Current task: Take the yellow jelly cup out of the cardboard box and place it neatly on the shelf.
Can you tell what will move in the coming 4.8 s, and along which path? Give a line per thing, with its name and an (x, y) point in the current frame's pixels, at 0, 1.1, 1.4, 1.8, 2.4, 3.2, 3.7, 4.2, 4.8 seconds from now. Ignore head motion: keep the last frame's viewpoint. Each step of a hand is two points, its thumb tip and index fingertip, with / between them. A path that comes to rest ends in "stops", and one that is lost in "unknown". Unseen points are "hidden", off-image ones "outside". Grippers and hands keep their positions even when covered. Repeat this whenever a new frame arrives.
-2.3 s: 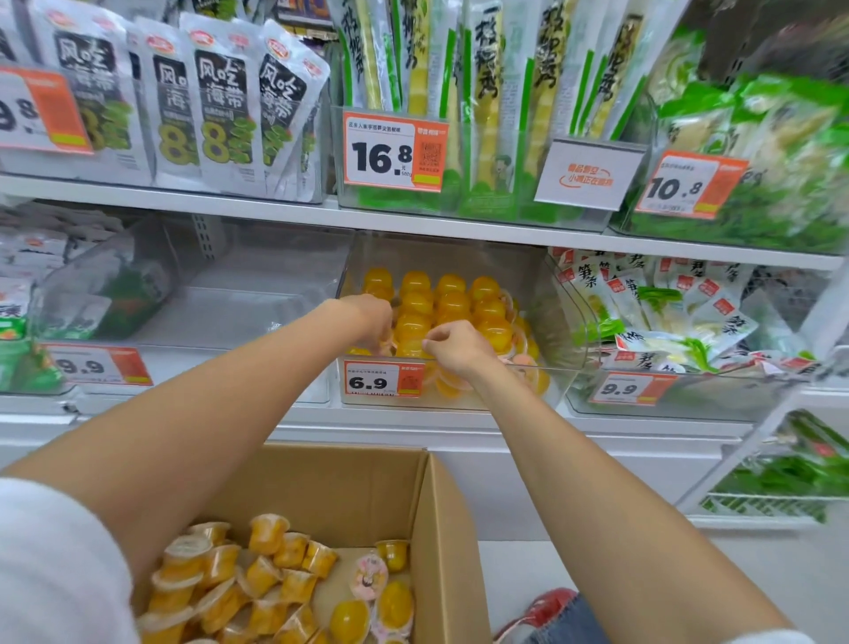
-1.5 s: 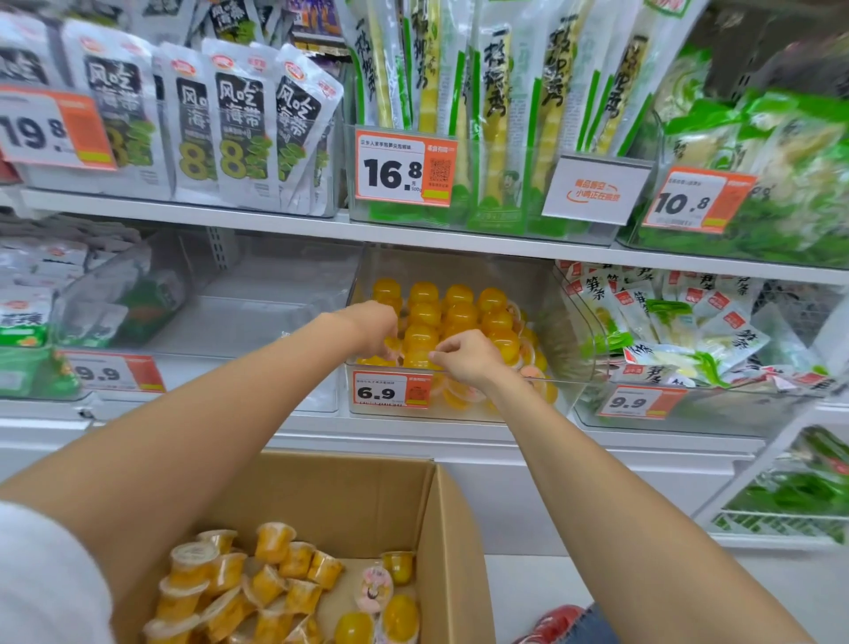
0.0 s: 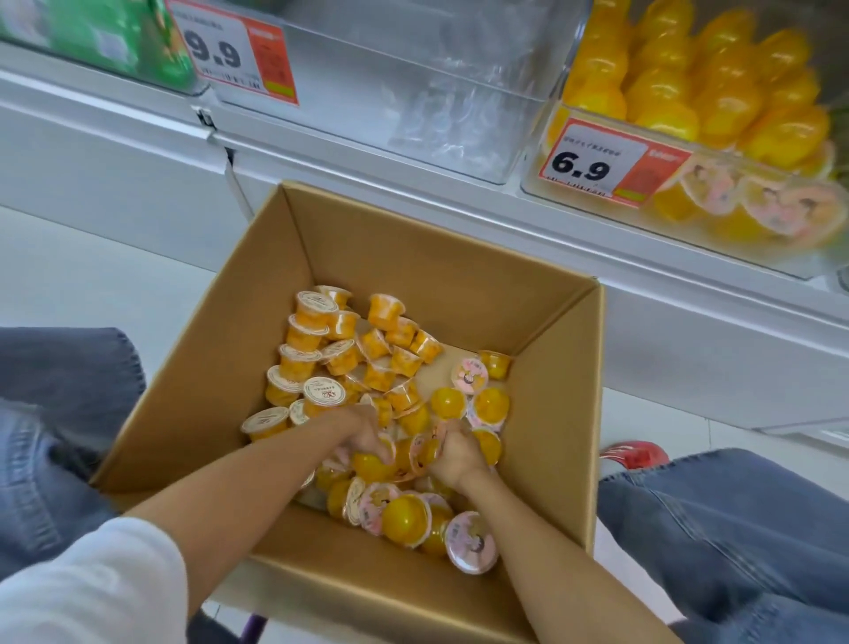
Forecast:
yellow jelly cup: (374, 461) (771, 119) (736, 152) stops
yellow jelly cup: (424, 451) (846, 144) (801, 187) stops
yellow jelly cup: hidden hidden hidden hidden hidden (416, 415) (427, 373) (531, 231) (747, 52)
yellow jelly cup: hidden hidden hidden hidden hidden hidden (465, 376) (591, 251) outside
left hand: (399, 463)/(372, 440) (790, 150)/(743, 118) (778, 157)/(754, 105) (751, 160)/(759, 118) (477, 321)/(481, 323) (405, 415)/(412, 405) (417, 359)/(419, 364) (556, 214)/(560, 202) outside
right hand: (413, 465)/(441, 431) (813, 159)/outside (814, 147)/(814, 158) (809, 157)/(809, 157) (551, 320)/(538, 313) (448, 429)/(456, 434) (465, 366)/(463, 392) (635, 240)/(618, 220) outside

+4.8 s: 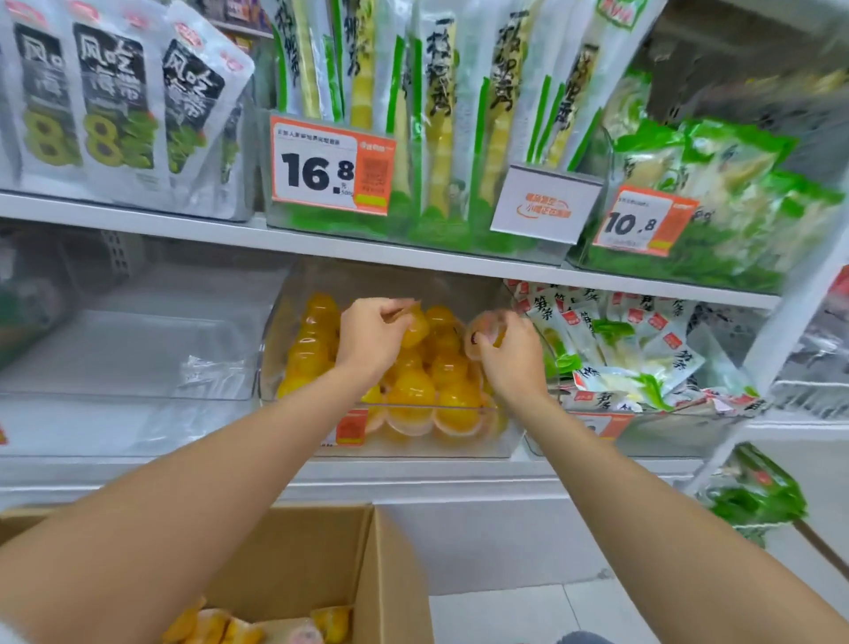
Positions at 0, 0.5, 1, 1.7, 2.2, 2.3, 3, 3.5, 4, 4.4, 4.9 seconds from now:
yellow jelly cup: (410, 325) (408, 323) (410, 324) (475, 325) stops
yellow jelly cup: (486, 332) (466, 307) stops
yellow jelly cup: hidden hidden hidden hidden hidden hidden outside outside outside (220, 601) (356, 352)
yellow jelly cup: hidden hidden hidden hidden hidden hidden outside outside outside (277, 581) (466, 356)
left hand: (411, 314)/(411, 300) (406, 312)/(398, 296) (411, 313)/(401, 305) (406, 336)/(410, 319) (399, 328)/(402, 320) (391, 334)/(396, 331) outside outside outside (253, 577)/(241, 560) (394, 358)/(362, 331)
right hand: (484, 334)/(494, 322) (463, 311)/(464, 309) (469, 307)/(469, 308) (487, 330)/(489, 331) (484, 339)/(484, 333) (477, 338)/(475, 331) outside outside outside (291, 551)/(276, 558) (467, 341)/(485, 334)

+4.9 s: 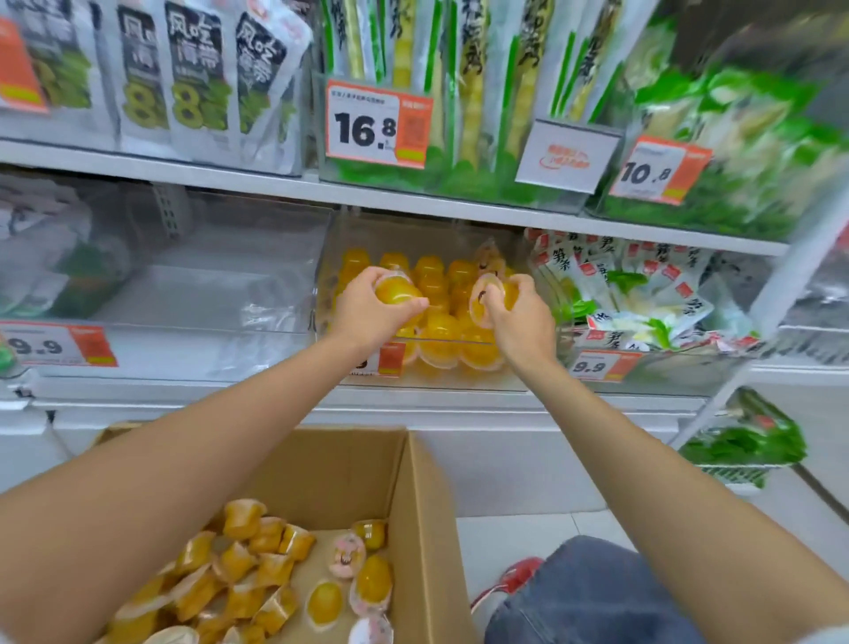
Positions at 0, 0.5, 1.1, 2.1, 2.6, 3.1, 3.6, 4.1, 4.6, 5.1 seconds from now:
yellow jelly cup: (397, 292) (425, 284) (509, 283) (520, 321) stops
yellow jelly cup: (325, 603) (325, 603) (325, 603) (325, 603) (325, 603) (331, 595) (304, 535) (330, 354) (376, 256) (368, 235)
yellow jelly cup: (373, 582) (373, 582) (373, 582) (373, 582) (365, 582) (368, 588) (348, 517) (394, 366) (433, 254) (402, 239)
left hand: (429, 298)/(400, 276) (449, 296)/(416, 268) (467, 316)/(452, 265) (376, 386)/(372, 389) (274, 599)/(276, 596) (334, 611)/(326, 589) (313, 531)/(300, 539) (364, 378)/(336, 343) (379, 279)/(370, 247) (369, 247)/(360, 228)
right hand: (492, 284)/(508, 280) (525, 289)/(526, 284) (495, 282)/(509, 262) (418, 378)/(409, 381) (355, 575)/(355, 563) (360, 604)/(371, 560) (336, 525)/(346, 490) (371, 389)/(400, 364) (415, 260)/(426, 253) (404, 247)/(412, 227)

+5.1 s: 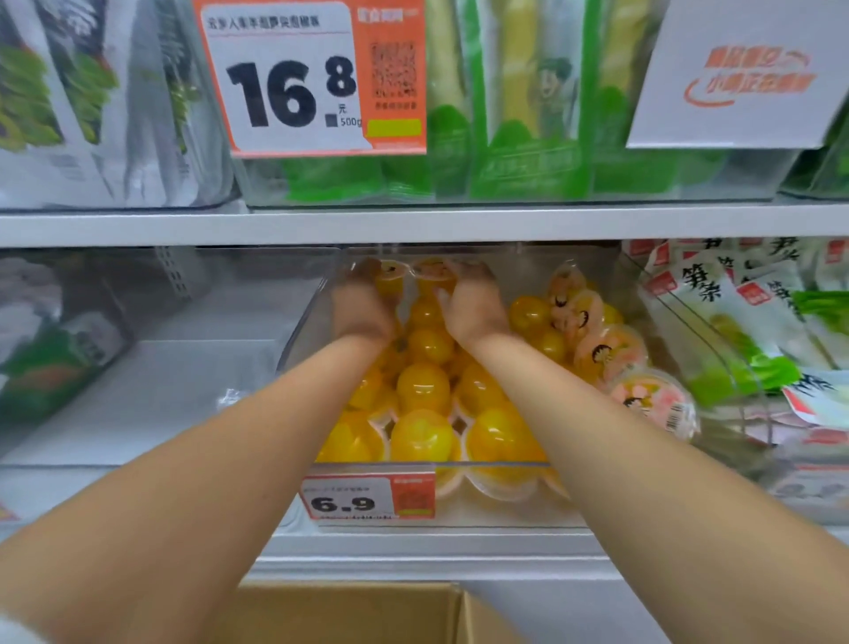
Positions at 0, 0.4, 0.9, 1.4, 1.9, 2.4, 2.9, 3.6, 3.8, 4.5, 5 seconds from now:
yellow jelly cup: hidden hidden hidden hidden outside outside outside outside outside (439, 340) (489, 288)
yellow jelly cup: hidden hidden hidden hidden hidden outside outside outside outside (536, 319) (533, 261)
left hand: (389, 293)/(377, 268) (368, 313)/(373, 273) (376, 330)/(371, 286) (348, 540)/(341, 553) outside outside outside outside (273, 637)/(308, 590) (487, 354)/(420, 310) (515, 292)/(463, 284)
right hand: (438, 288)/(448, 257) (431, 296)/(442, 260) (437, 308)/(436, 266) (414, 537)/(411, 533) outside outside outside outside outside/(324, 603) (509, 336)/(542, 298) (518, 277)/(525, 254)

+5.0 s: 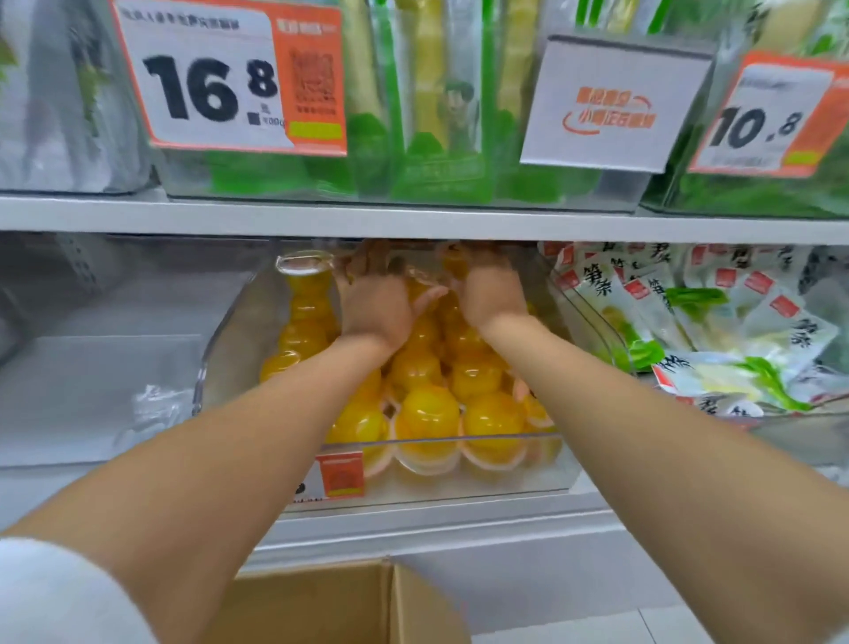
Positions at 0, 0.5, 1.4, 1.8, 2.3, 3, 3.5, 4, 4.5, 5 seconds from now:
yellow jelly cup: outside outside outside outside outside outside outside (170, 623) (312, 330) (324, 308)
yellow jelly cup: outside outside outside outside outside outside outside (269, 602) (389, 334) (378, 304)
left hand: (442, 287)/(396, 279) (416, 287)/(385, 251) (410, 297)/(388, 240) (358, 353)/(349, 354) outside outside outside (221, 633)/(214, 545) (345, 339)/(283, 318) (340, 344)/(292, 333)
right hand: (446, 273)/(453, 253) (468, 291)/(466, 275) (459, 292)/(457, 255) (413, 351)/(409, 344) outside outside outside outside/(277, 562) (376, 358)/(388, 313) (361, 319)/(372, 294)

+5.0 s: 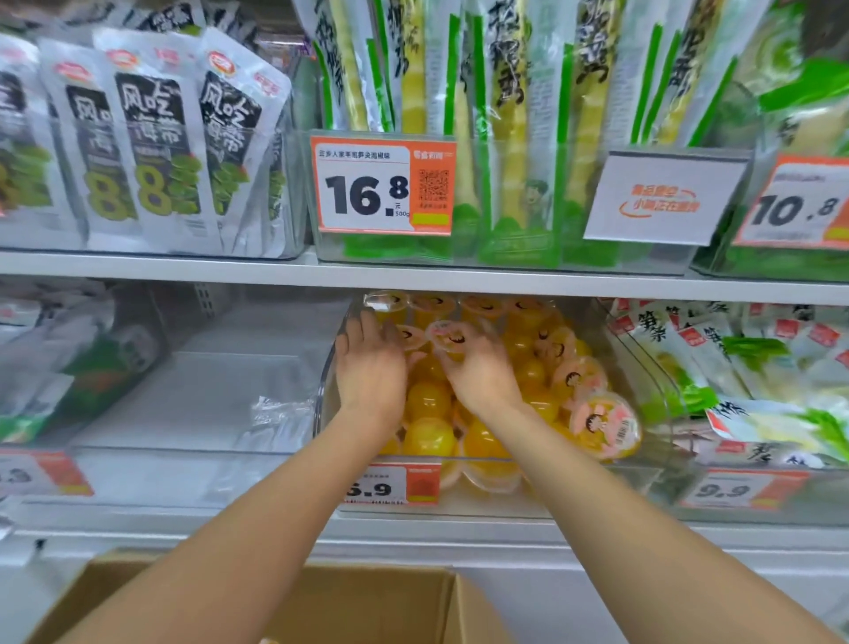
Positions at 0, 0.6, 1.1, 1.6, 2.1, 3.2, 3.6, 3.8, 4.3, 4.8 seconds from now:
yellow jelly cup: (405, 341) (383, 335) (384, 331) (377, 333) stops
yellow jelly cup: (451, 340) (441, 335) (436, 334) stops
yellow jelly cup: outside outside outside outside outside outside outside outside (325, 548) (481, 360)
yellow jelly cup: outside outside outside outside outside outside outside outside (401, 544) (532, 358)
left hand: (415, 372)/(377, 360) (377, 352)/(381, 326) (381, 339)/(371, 320) (366, 359)/(359, 332) (296, 637)/(290, 635) outside outside outside (353, 587)/(337, 518) (495, 375)/(480, 343)
right hand: (435, 352)/(445, 330) (440, 347)/(442, 320) (434, 346)/(444, 317) (439, 361)/(442, 334) outside/(367, 621) outside outside outside (370, 602)/(394, 528) (522, 378)/(537, 349)

